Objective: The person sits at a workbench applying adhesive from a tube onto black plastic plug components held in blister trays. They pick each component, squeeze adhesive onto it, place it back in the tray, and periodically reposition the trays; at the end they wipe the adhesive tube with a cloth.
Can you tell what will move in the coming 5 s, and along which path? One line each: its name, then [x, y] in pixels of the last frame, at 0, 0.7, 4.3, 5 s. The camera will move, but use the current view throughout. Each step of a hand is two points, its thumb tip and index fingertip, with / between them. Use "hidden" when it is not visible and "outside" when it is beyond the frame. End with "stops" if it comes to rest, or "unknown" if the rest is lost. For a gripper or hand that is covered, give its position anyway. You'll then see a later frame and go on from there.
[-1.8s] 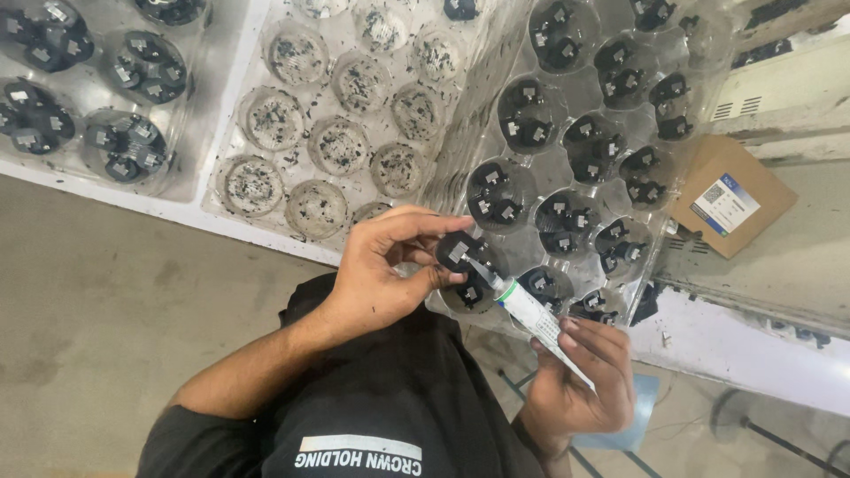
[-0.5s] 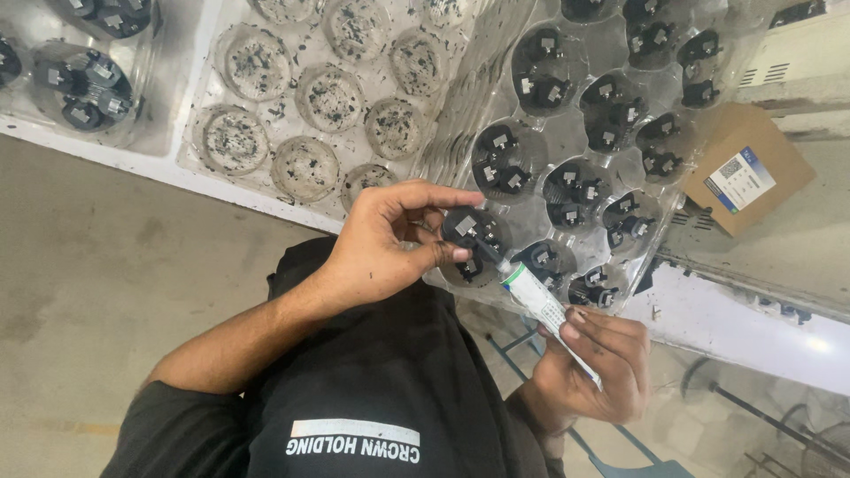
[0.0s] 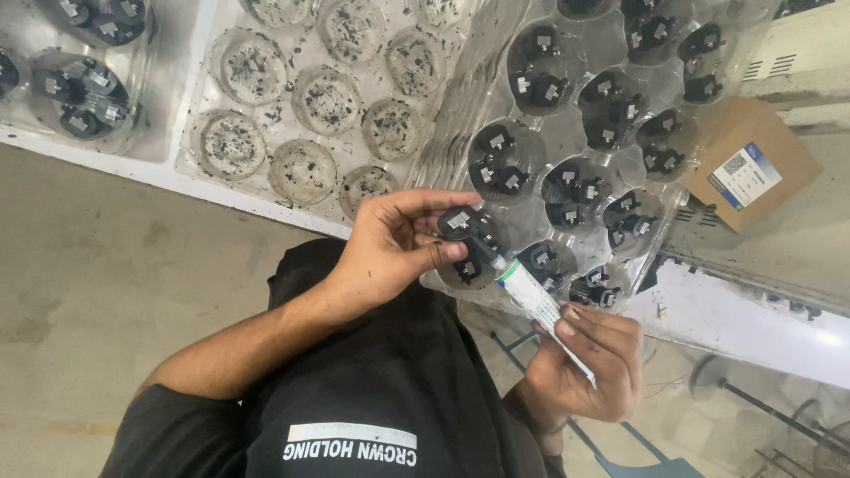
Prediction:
white adhesive tube: [534, 300] [540, 294] [585, 301] [541, 275]
black plug component: [458, 223] [472, 240] hidden hidden
left hand: [460, 252]/[474, 201] [458, 258]/[478, 221] unknown
right hand: [541, 302]/[562, 326] [546, 296]/[569, 326] [591, 319]/[605, 305] [539, 283]/[577, 303]

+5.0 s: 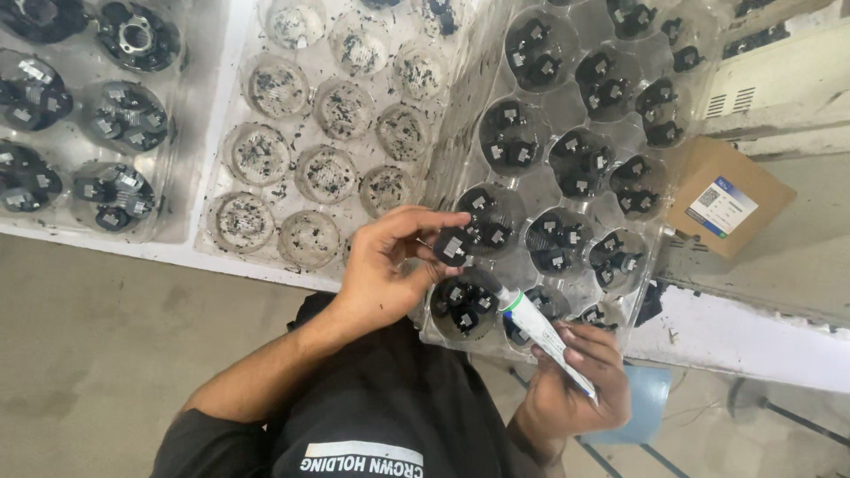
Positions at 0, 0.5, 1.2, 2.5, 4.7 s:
white adhesive tube: [537, 328] [520, 339] [523, 333] [533, 329] [686, 320]
black plug component: [453, 247] [456, 268] [459, 261] [471, 275] hidden
left hand: [439, 265]/[460, 221] [438, 285]/[463, 244] [449, 282]/[465, 237] [461, 289]/[477, 261] [428, 81]/[421, 65]
right hand: [535, 335]/[572, 353] [525, 340]/[548, 364] [529, 333]/[548, 361] [539, 332]/[564, 358] [684, 339]/[676, 311]

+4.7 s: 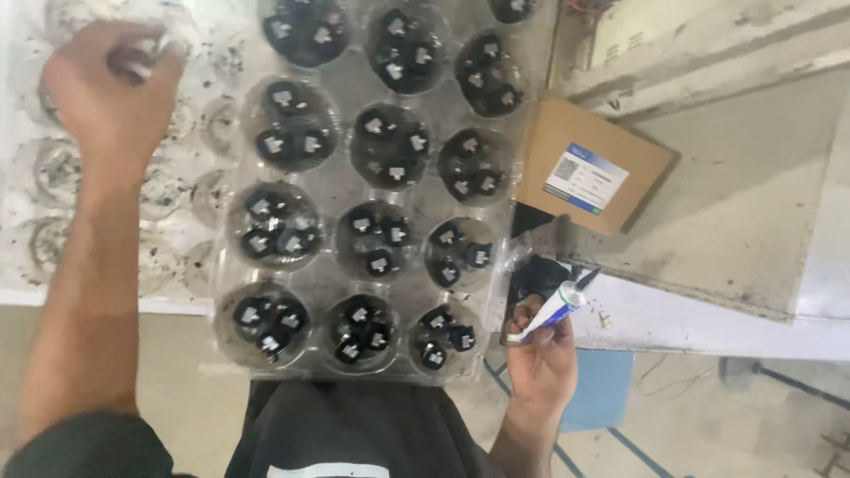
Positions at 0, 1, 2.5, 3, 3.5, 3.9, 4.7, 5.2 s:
white adhesive tube: [552, 309] hidden outside [593, 294] [475, 407] [419, 417] [516, 403] [550, 396]
stained clear blister tray: [126, 153] [142, 176] [38, 182] [340, 121] [408, 190] [407, 179] [396, 249] [392, 269]
left hand: [175, 60]/[158, 41] [97, 328]/[73, 343] outside unknown

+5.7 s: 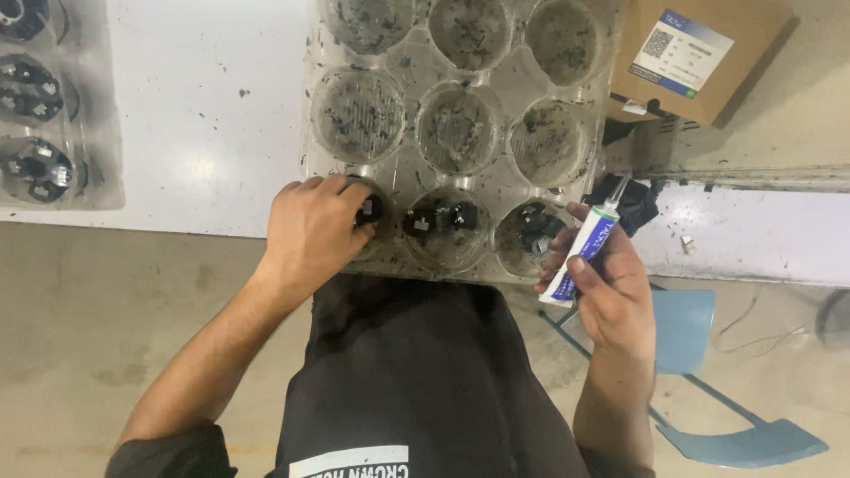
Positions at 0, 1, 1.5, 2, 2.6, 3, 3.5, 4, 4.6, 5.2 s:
white adhesive tube: [584, 252] [505, 274] [509, 273] [488, 277] [489, 278] [491, 275] [496, 270] [501, 267] [545, 254] [552, 262]
black plug component: [367, 208] [349, 233] [322, 233] [341, 236] [354, 231] [364, 223] [401, 237] [404, 230] [340, 209] [369, 234]
left hand: [371, 226]/[364, 195] [400, 238]/[383, 186] [378, 239]/[373, 187] [373, 250]/[384, 196] [382, 249]/[388, 194] [398, 246]/[392, 191] [413, 260]/[421, 213] [399, 251]/[415, 211] [348, 232]/[340, 191] [353, 248]/[361, 203]
right hand: [575, 261]/[580, 212] [525, 279]/[556, 297] [534, 274]/[551, 313] [525, 289]/[520, 313] [525, 292]/[519, 316] [526, 294]/[522, 314] [530, 283]/[530, 307] [531, 279]/[529, 302] [537, 261]/[575, 285] [553, 275]/[598, 293]

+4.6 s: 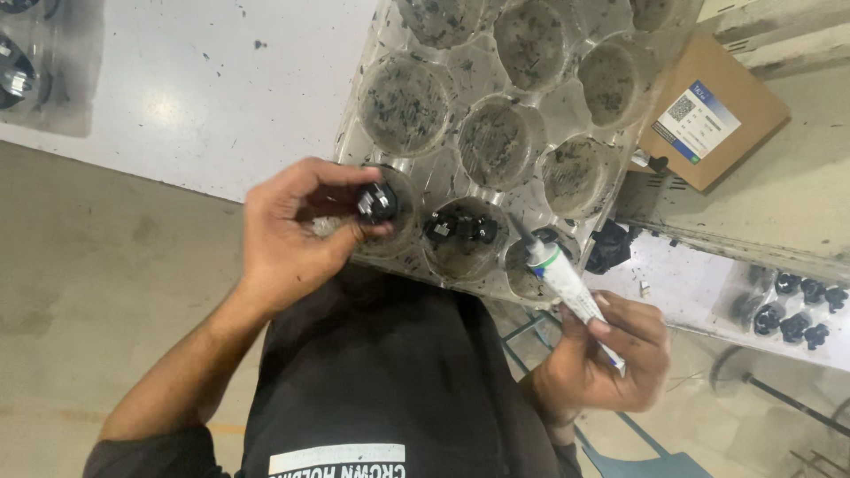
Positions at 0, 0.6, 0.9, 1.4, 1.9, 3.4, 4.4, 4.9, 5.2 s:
white adhesive tube: [568, 287] [569, 295] [572, 301] [519, 307] [510, 301] [521, 298] [583, 284] [605, 290] [619, 291]
black plug component: [377, 202] [386, 229] stops
black plug component: [360, 187] [369, 185] [362, 193] [416, 230] [424, 227] [453, 244] [380, 174] [369, 190] [369, 185]
left hand: [374, 226]/[378, 183] [365, 241]/[385, 197] [358, 209]/[365, 174] [415, 242]/[426, 189] [410, 248]/[438, 191] [445, 269]/[461, 220] [377, 197]/[384, 157] [343, 196]/[372, 166] [414, 240]/[429, 217]
right hand: [560, 293]/[593, 322] [570, 308]/[608, 332] [573, 316]/[609, 333] [524, 310]/[559, 351] [532, 308]/[545, 348] [534, 304]/[551, 346] [576, 296]/[605, 342] [602, 304]/[625, 340] [617, 306]/[642, 337]

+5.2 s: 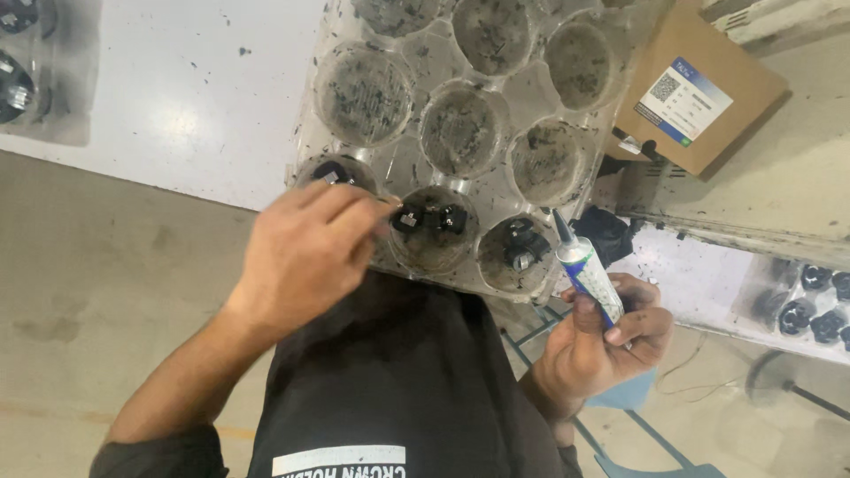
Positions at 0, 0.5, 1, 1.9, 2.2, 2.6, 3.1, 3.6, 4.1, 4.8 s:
white adhesive tube: [590, 278] [611, 289] [600, 311] [575, 335] [571, 335] [572, 335] [569, 336] [544, 327] [481, 314] [452, 319]
black plug component: [408, 218] [428, 234] [450, 252] [494, 269] [499, 272] [499, 268] [491, 263] [459, 260] [417, 252] [371, 248]
left hand: [373, 229]/[387, 204] [459, 243]/[480, 223] [461, 274]/[431, 245] [483, 292]/[505, 250] [486, 295]/[512, 252] [487, 296]/[511, 251] [497, 292]/[501, 241] [453, 286]/[465, 240] [400, 270]/[420, 233] [333, 250]/[381, 233]
right hand: [586, 293]/[616, 326] [613, 307]/[642, 332] [600, 321]/[644, 349] [594, 338]/[618, 384] [597, 342]/[618, 389] [591, 338]/[617, 391] [594, 352]/[615, 394] [551, 327]/[574, 383] [498, 316]/[509, 376] [475, 331]/[489, 384]

